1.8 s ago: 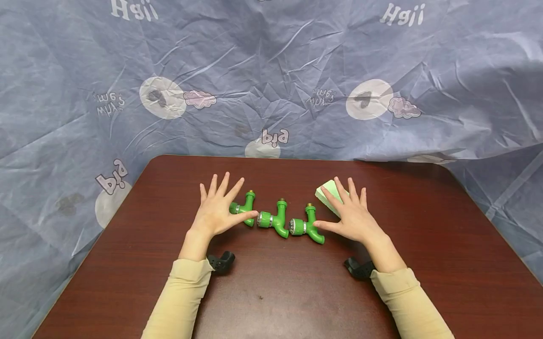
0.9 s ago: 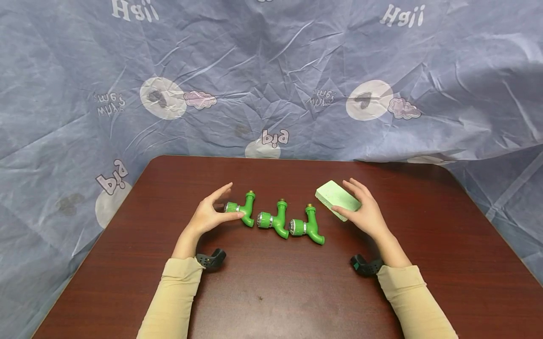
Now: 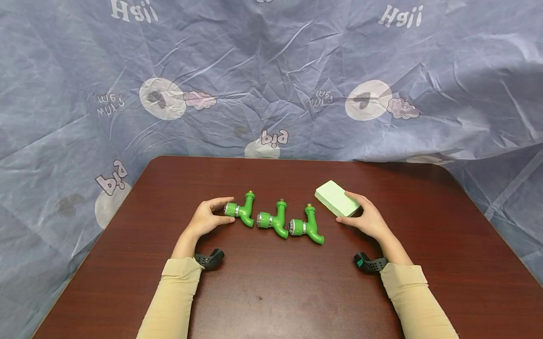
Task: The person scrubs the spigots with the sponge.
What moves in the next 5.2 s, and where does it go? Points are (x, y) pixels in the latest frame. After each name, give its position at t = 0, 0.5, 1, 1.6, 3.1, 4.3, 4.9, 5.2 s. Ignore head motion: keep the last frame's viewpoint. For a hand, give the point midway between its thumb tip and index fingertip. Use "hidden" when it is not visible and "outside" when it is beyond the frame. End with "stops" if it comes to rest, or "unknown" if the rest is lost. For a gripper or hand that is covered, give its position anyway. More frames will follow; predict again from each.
green spigot: (244, 212) (243, 206) (247, 199) (262, 194) (280, 201) (271, 201) (279, 195) (270, 195)
light green sponge: (338, 200) (339, 195) (332, 184) (319, 175) (289, 184) (284, 186) (301, 177) (290, 187)
left hand: (239, 209) (238, 206) (239, 199) (254, 194) (272, 198) (271, 198) (269, 196) (267, 195)
right hand: (348, 205) (351, 199) (347, 189) (337, 184) (311, 194) (308, 197) (320, 187) (314, 195)

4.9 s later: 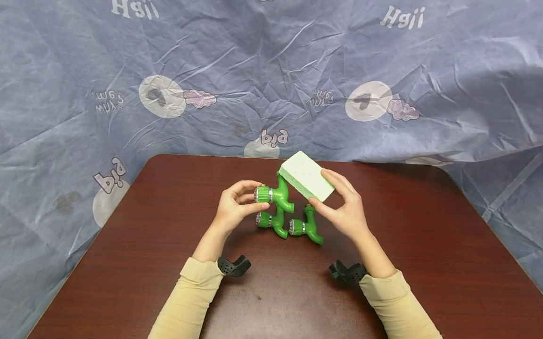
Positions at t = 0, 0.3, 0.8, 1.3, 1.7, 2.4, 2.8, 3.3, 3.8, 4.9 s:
green spigot: (280, 195) (271, 195) (271, 188) (276, 189) (272, 191) (270, 195) (275, 197) (272, 198) (273, 194) (276, 202)
light green sponge: (307, 177) (295, 187) (312, 181) (309, 186) (307, 184) (300, 184) (303, 182) (296, 187) (312, 174) (297, 185)
left hand: (270, 196) (267, 194) (261, 190) (266, 193) (270, 198) (275, 200) (279, 203) (277, 202) (277, 201) (281, 205)
right hand: (321, 188) (315, 196) (327, 189) (324, 192) (324, 192) (320, 195) (320, 192) (315, 197) (328, 187) (316, 196)

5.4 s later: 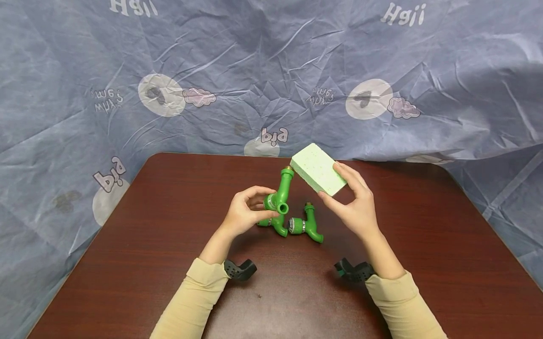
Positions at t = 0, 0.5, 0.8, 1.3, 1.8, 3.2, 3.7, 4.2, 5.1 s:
light green sponge: (319, 169) (315, 173) (307, 180) (303, 185) (299, 187) (300, 183) (304, 182) (301, 187) (300, 186)
left hand: (282, 205) (280, 204) (278, 201) (276, 197) (276, 196) (279, 198) (275, 194) (270, 189) (270, 193)
right hand: (334, 181) (333, 184) (324, 190) (320, 194) (314, 196) (315, 191) (318, 192) stops

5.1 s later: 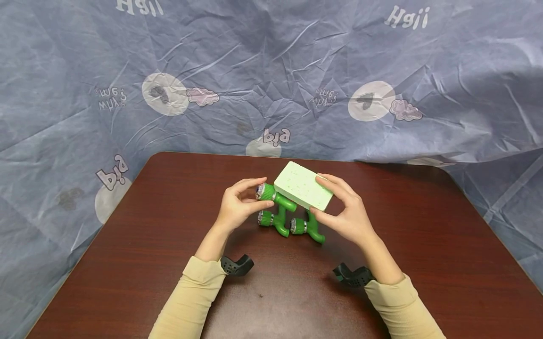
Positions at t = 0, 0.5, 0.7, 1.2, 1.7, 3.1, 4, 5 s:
green spigot: (278, 198) (271, 193) (277, 192) (272, 194) (266, 200) (276, 184) (282, 184) (283, 189)
light green sponge: (304, 186) (303, 187) (310, 180) (302, 186) (292, 191) (310, 182) (314, 179) (293, 188)
right hand: (321, 196) (321, 195) (325, 191) (319, 196) (310, 201) (324, 191) (325, 189) (310, 200)

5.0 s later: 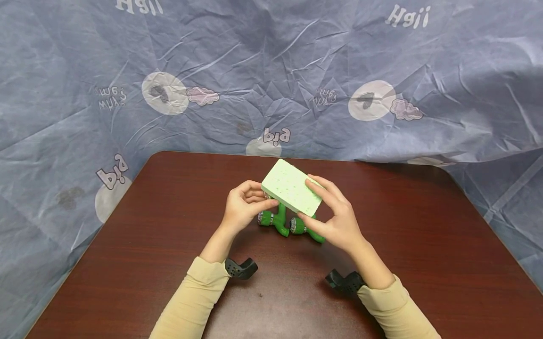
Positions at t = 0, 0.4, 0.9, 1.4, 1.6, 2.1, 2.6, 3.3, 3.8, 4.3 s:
green spigot: (283, 189) (285, 191) (265, 185) (273, 176) (275, 177) (270, 174) (278, 179) (260, 175) (246, 181) (242, 189)
light green sponge: (293, 187) (304, 178) (297, 187) (309, 182) (313, 179) (314, 182) (317, 179) (324, 173) stops
left hand: (277, 197) (276, 195) (272, 190) (267, 187) (266, 187) (262, 184) (268, 187) (249, 176) (237, 176) (233, 183)
right hand: (310, 200) (321, 190) (316, 197) (328, 191) (330, 190) (333, 191) (335, 190) (341, 184) stops

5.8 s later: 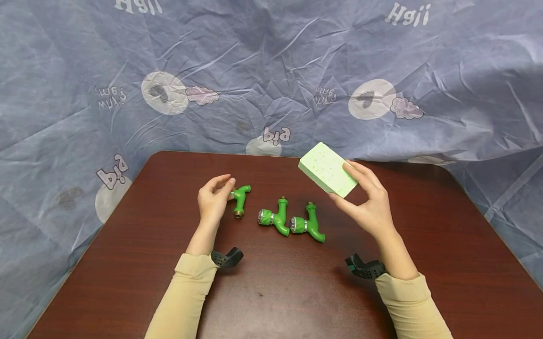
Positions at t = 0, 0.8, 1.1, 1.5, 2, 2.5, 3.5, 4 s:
green spigot: (279, 219) (279, 219) (279, 219) (279, 217) (276, 201) (276, 198) (287, 200) (294, 168)
light green sponge: (327, 170) (327, 170) (327, 170) (327, 171) (322, 173) (298, 186) (300, 184) (296, 190)
left hand: (240, 178) (275, 210) (273, 214) (271, 213) (267, 199) (275, 196) stops
right hand: (345, 182) (344, 182) (344, 182) (344, 182) (339, 185) (316, 197) (318, 194) (315, 199)

